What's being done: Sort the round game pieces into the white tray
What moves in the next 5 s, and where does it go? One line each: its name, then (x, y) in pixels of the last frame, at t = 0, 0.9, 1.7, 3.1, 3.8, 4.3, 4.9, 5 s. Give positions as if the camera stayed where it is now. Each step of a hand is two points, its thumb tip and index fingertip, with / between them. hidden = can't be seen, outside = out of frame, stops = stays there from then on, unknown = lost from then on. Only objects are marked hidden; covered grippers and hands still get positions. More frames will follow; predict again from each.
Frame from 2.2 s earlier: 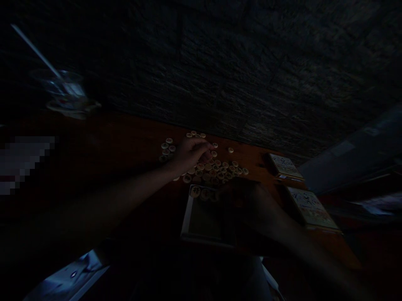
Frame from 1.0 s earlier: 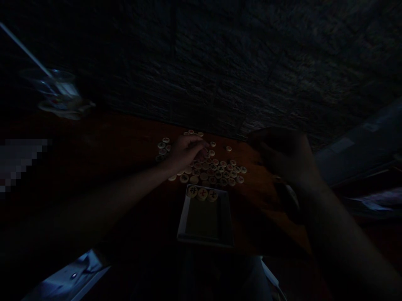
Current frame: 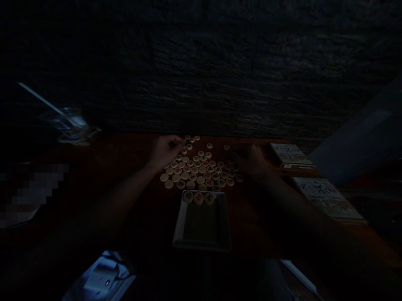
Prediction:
round wooden game piece with red character: hidden hidden hidden (216, 153) (210, 156) stops
left hand: (181, 143)/(185, 143) (189, 151)/(194, 149) (178, 138)/(182, 137) (197, 153)/(201, 151) (209, 159)/(211, 156) (209, 159)/(213, 151) stops
right hand: (231, 150)/(229, 153) (234, 139)/(225, 151) (240, 134)/(233, 150) (214, 154)/(211, 150) (206, 156)/(209, 157) stops

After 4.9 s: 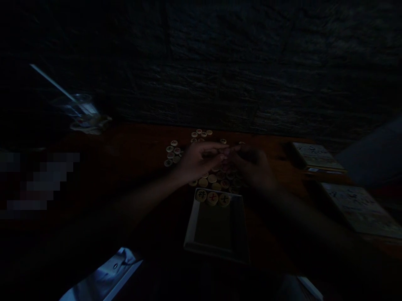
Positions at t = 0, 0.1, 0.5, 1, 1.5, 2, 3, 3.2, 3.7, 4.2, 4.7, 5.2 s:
left hand: (226, 158)/(231, 151) (226, 162)/(231, 151) (227, 163)/(229, 151) (225, 155)/(228, 149) (229, 165)/(231, 155) (227, 157)/(229, 146) (228, 154)/(230, 158) stops
right hand: (224, 152)/(224, 157) (223, 153)/(224, 156) (222, 156)/(222, 157) (222, 161)/(224, 154) (222, 155)/(226, 161) (226, 152)/(221, 152) (225, 163)/(220, 152) (224, 164)/(220, 152) stops

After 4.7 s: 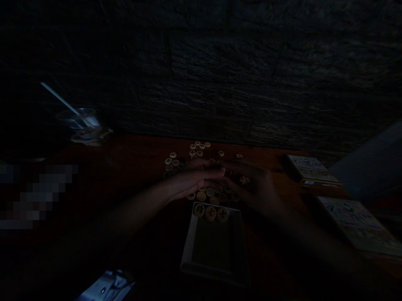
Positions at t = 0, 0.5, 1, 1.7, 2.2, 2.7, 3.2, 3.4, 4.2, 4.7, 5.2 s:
round wooden game piece with red character: (223, 171) (224, 172) (224, 166) (224, 167) (224, 169) (223, 168) (237, 173) (238, 181) (232, 219) hidden hidden
left hand: (226, 173)/(229, 171) (227, 175)/(227, 171) (225, 171)/(224, 161) (225, 169)/(227, 162) (226, 175)/(227, 164) (222, 166)/(222, 161) (223, 166)/(223, 165) (227, 177)/(227, 181) (226, 190)/(229, 193) (226, 197)/(231, 200) (216, 165)/(219, 169)
right hand: (223, 178)/(218, 166) (224, 179)/(219, 167) (227, 171)/(225, 165) (221, 171)/(222, 169) (222, 170)/(222, 172) (224, 174)/(223, 166) (231, 176)/(228, 172) (242, 186)/(237, 183) (255, 233)/(236, 228) (250, 229)/(235, 224) (248, 229)/(235, 227)

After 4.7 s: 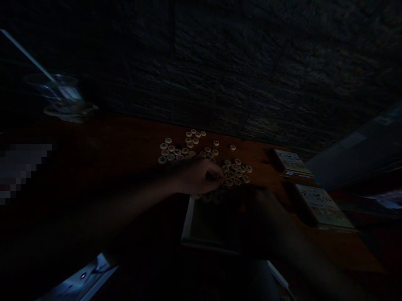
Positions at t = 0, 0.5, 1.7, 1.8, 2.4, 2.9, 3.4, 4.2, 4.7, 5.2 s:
round wooden game piece with red character: hidden hidden (227, 164) (227, 164) (225, 163) (217, 153) (218, 157) stops
left hand: (222, 181)/(225, 185) (215, 152)/(217, 156) (194, 141)/(199, 142) (193, 141)/(198, 142) (196, 143)/(200, 144) (221, 158)/(220, 155) (220, 163)/(226, 154) (222, 157)/(223, 148) (221, 157)/(223, 152) (224, 161)/(223, 152)
right hand: (240, 210)/(227, 205) (239, 209)/(227, 208) (243, 158)/(237, 157) (242, 161)/(236, 158) (232, 164)/(231, 166) (220, 157)/(218, 154) (218, 154)/(219, 159) (221, 158)/(216, 153) (218, 158)/(220, 156) (220, 153)/(219, 156)

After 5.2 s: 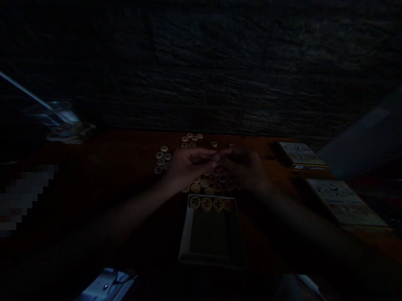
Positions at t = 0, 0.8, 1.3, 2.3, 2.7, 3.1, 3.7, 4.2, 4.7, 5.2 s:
left hand: (219, 165)/(218, 154) (215, 155)/(215, 150) (216, 153)/(217, 156) (218, 157)/(219, 162) (218, 158)/(220, 160) (217, 159)/(220, 161) (216, 158)/(219, 159) (218, 157)/(217, 152) (220, 165)/(219, 153) (216, 158)/(218, 152)
right hand: (212, 157)/(214, 159) (216, 154)/(211, 153) (215, 164)/(212, 152) (215, 166)/(210, 152) (213, 167)/(210, 154) (215, 167)/(211, 153) (215, 166)/(211, 154) (218, 163)/(214, 153) (214, 158)/(218, 158) (213, 162)/(217, 157)

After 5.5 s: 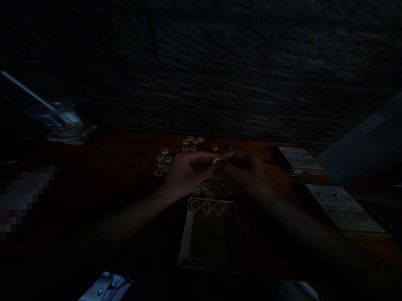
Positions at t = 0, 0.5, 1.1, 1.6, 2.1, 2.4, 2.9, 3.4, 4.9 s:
round wooden game piece with red character: (217, 161) (215, 160) (220, 162) (214, 160) (216, 160) (218, 163) (242, 201) (232, 207) (232, 206)
left hand: (220, 167)/(222, 157) (218, 160)/(217, 154) (223, 172)/(222, 156) (218, 161)/(216, 151) (217, 158)/(219, 152) (217, 158)/(220, 154) (215, 157)/(218, 161) (213, 158)/(218, 162) (195, 150)/(200, 152)
right hand: (215, 163)/(218, 161) (216, 161)/(215, 160) (215, 164)/(220, 161) (219, 167)/(213, 158) (219, 168)/(214, 158) (220, 170)/(215, 161) (250, 210)/(239, 201) (241, 212)/(229, 208) (235, 160)/(231, 159)

